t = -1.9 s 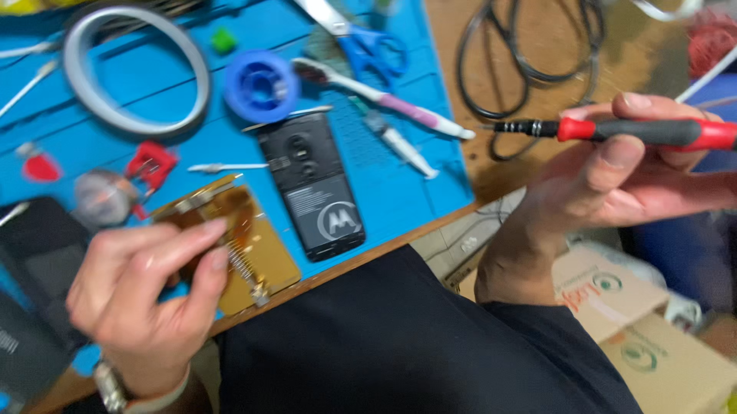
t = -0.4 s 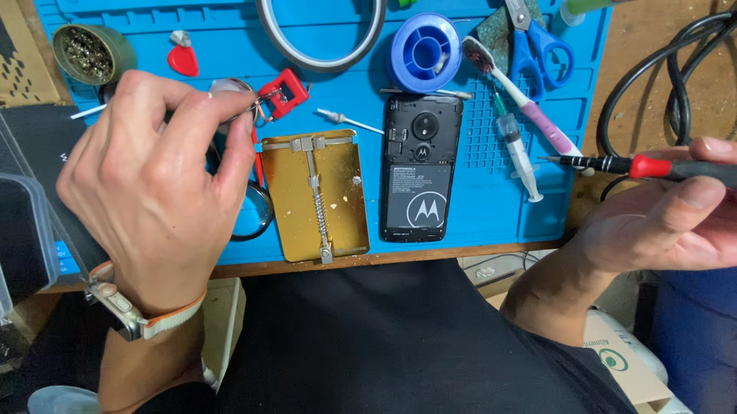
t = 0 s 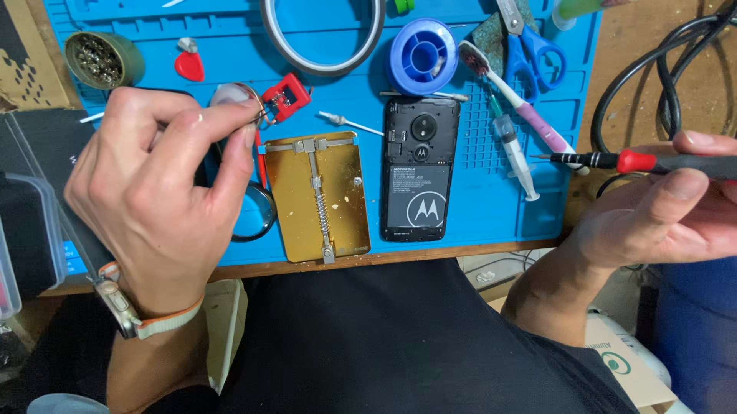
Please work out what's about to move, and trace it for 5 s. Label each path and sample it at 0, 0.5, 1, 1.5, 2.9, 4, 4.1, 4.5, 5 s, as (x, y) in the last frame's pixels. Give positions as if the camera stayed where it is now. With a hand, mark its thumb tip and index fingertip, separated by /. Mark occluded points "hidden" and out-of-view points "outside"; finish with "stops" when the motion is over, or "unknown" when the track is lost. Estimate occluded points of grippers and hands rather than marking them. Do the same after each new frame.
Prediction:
red and black screwdriver: (679, 164) (618, 221) (585, 227) (582, 226) (588, 215) (526, 152) (507, 158) (469, 161) (524, 180)
black curved tweezers: (217, 147) (298, 218) (314, 208) (315, 203) (312, 191) (336, 191) (333, 188) (318, 191) (297, 194)
left hand: (239, 104)/(246, 105) (328, 200)/(337, 199) (351, 195)/(370, 204) (356, 192)/(374, 202) (336, 181)/(345, 178) (381, 169)/(356, 194) (360, 160)/(368, 183) (361, 170)/(359, 177) (359, 189)/(335, 165)
right hand: (692, 175)/(698, 162) (638, 232)/(671, 197) outside/(576, 181) (572, 247)/(576, 184) (566, 245)/outside (519, 158)/(634, 163) (496, 165)/(596, 171) (456, 160)/(534, 183) (522, 187)/(645, 182)

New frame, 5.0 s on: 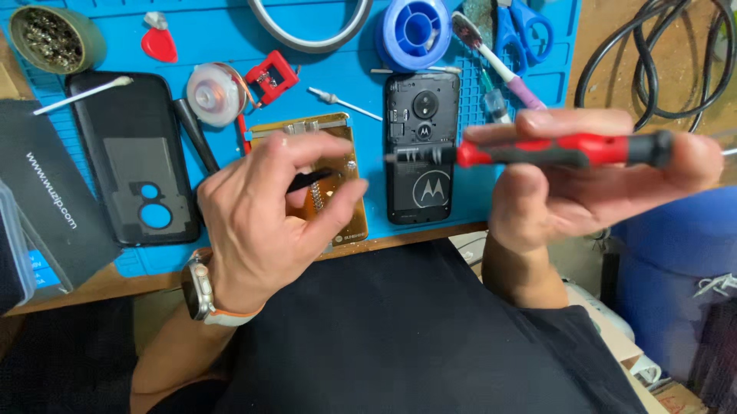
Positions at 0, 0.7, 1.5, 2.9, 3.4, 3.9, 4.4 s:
red and black screwdriver: (536, 152) (536, 196) (519, 202) (563, 190) (528, 281) (472, 264) (442, 289)
black curved tweezers: (299, 182) (325, 204) (338, 205) (321, 207) (361, 230) stops
left hand: (364, 173)/(337, 149) (386, 189)/(373, 188) (384, 173)/(370, 185) (361, 179)/(364, 185) (377, 214)/(387, 221) (379, 223)/(373, 225) (356, 208)/(380, 218)
right hand: (530, 160)/(663, 143) (528, 213)/(697, 192) (492, 213)/(661, 198) (551, 203)/(716, 198) (507, 286)/(638, 335) (465, 270)/(557, 304) (422, 282)/(484, 331)

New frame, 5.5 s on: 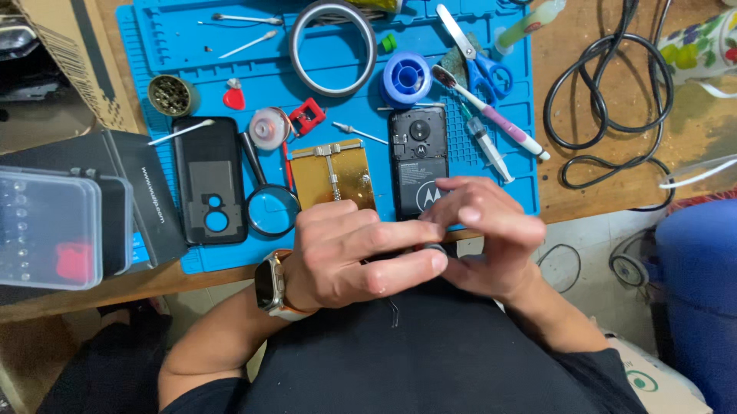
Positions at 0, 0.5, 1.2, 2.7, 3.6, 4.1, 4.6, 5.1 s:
red and black screwdriver: (424, 244) (434, 248) (420, 236) (429, 230) (428, 226) (440, 227) (434, 224) (416, 227)
black curved tweezers: (386, 294) (394, 300) (374, 283) (387, 267) (387, 268) (400, 275) (396, 271) (376, 265)
left hand: (422, 256)/(439, 262) (424, 259)/(448, 268) (437, 264)/(419, 256) (437, 278)/(417, 241) (436, 249)/(422, 238) (450, 249)/(447, 244) (445, 248)/(432, 237) (410, 248)/(400, 236)
right hand: (431, 258)/(466, 214) (511, 179)/(560, 156) (518, 174)/(567, 150) (530, 176)/(558, 146) (516, 168)/(556, 139) (517, 167)/(554, 139) (515, 166)/(545, 141) outside/(659, 385)

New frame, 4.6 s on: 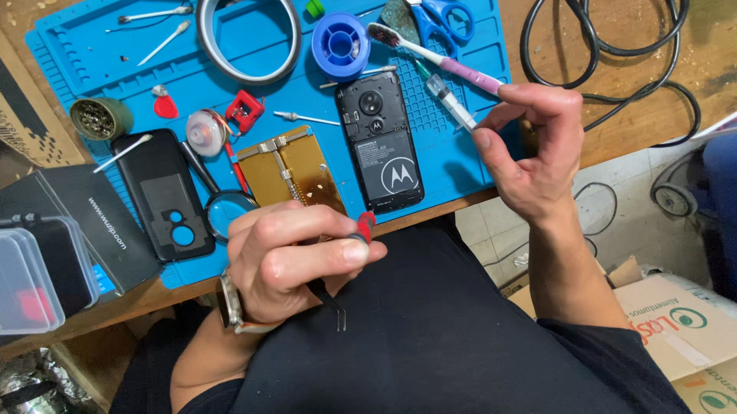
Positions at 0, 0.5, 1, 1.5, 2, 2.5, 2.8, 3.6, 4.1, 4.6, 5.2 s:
red and black screwdriver: (363, 229) (351, 231) (349, 223) (353, 220) (365, 238) (359, 249) (374, 247) (351, 234) (367, 236) (377, 239) (371, 244)
black curved tweezers: (320, 290) (307, 281) (305, 267) (306, 267) (318, 282) (315, 305) (319, 303) (300, 289) (314, 290) (325, 289) (307, 296)
left hand: (385, 249)/(352, 249) (351, 253)/(328, 247) (349, 239)/(326, 230) (347, 229)/(338, 228) (374, 258)/(352, 254) (394, 298)/(346, 272) (362, 270)/(374, 269) (350, 257)/(351, 246) (360, 261)/(361, 251) (369, 271)/(383, 252) (368, 257)/(380, 266)
right hand: (479, 130)/(509, 94) outside outside/(553, 408) (702, 382)/outside (584, 178)/(553, 134) (512, 183)/(480, 124) (501, 181)/(472, 126) (488, 174)/(464, 126) (488, 171)/(465, 122) (460, 182)/(450, 134) (375, 257)/(361, 227)

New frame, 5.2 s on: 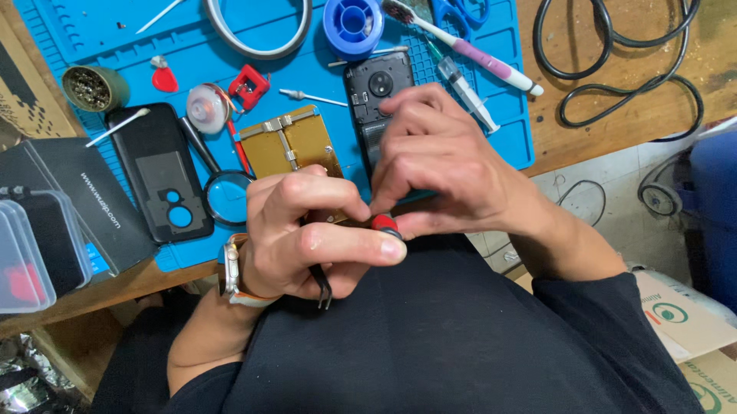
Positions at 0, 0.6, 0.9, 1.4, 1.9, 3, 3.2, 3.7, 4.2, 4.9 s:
red and black screwdriver: (383, 224) (385, 217) (388, 221) (393, 223) (393, 226) (388, 226) (391, 231) (389, 228) (394, 205) (582, 85)
black curved tweezers: (318, 275) (314, 266) (321, 269) (328, 271) (328, 275) (326, 276) (331, 280) (328, 280) (330, 265) (236, 185)
left hand: (380, 237)/(394, 246) (354, 259)/(393, 229) (366, 235)/(404, 242) (366, 259)/(410, 242) (360, 266)/(409, 243) (366, 217)/(400, 248) (371, 221)/(404, 255) (369, 228)/(405, 252) (360, 242)/(408, 220) (255, 182)/(225, 172)
right hand: (389, 236)/(372, 208) (374, 230)/(379, 204) (396, 230)/(364, 216) (376, 225)/(384, 208) (391, 231)/(363, 211) (382, 232)/(361, 214) (379, 228)/(369, 218) (375, 227)/(379, 206) (390, 219)/(377, 188) (583, 82)/(592, 66)

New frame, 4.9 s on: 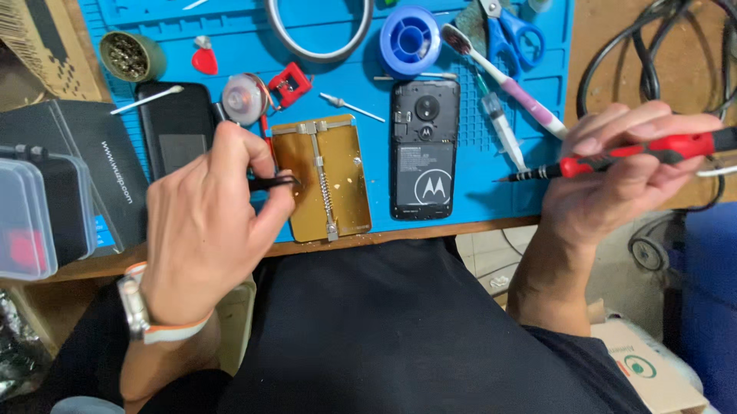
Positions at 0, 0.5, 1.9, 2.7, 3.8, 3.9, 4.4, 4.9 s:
red and black screwdriver: (631, 155) (626, 154) (600, 149) (591, 146) (596, 145) (605, 142) (617, 141) (585, 180)
black curved tweezers: (260, 183) (212, 111) (226, 110) (212, 113) (255, 153) (308, 177) (366, 177) (358, 174)
left hand: (279, 182)/(252, 168) (233, 108)/(210, 88) (250, 87)/(249, 86) (233, 88)/(226, 93) (292, 140)/(298, 136) (344, 160)/(356, 158) (395, 178)/(403, 176) (385, 171)/(391, 171)
right hand: (635, 155)/(643, 137) (618, 157)/(624, 136) (587, 147)/(601, 135) (578, 150)/(594, 128) (590, 147)/(594, 127) (612, 155)/(612, 123) (605, 145)/(609, 122) (597, 186)/(599, 167)

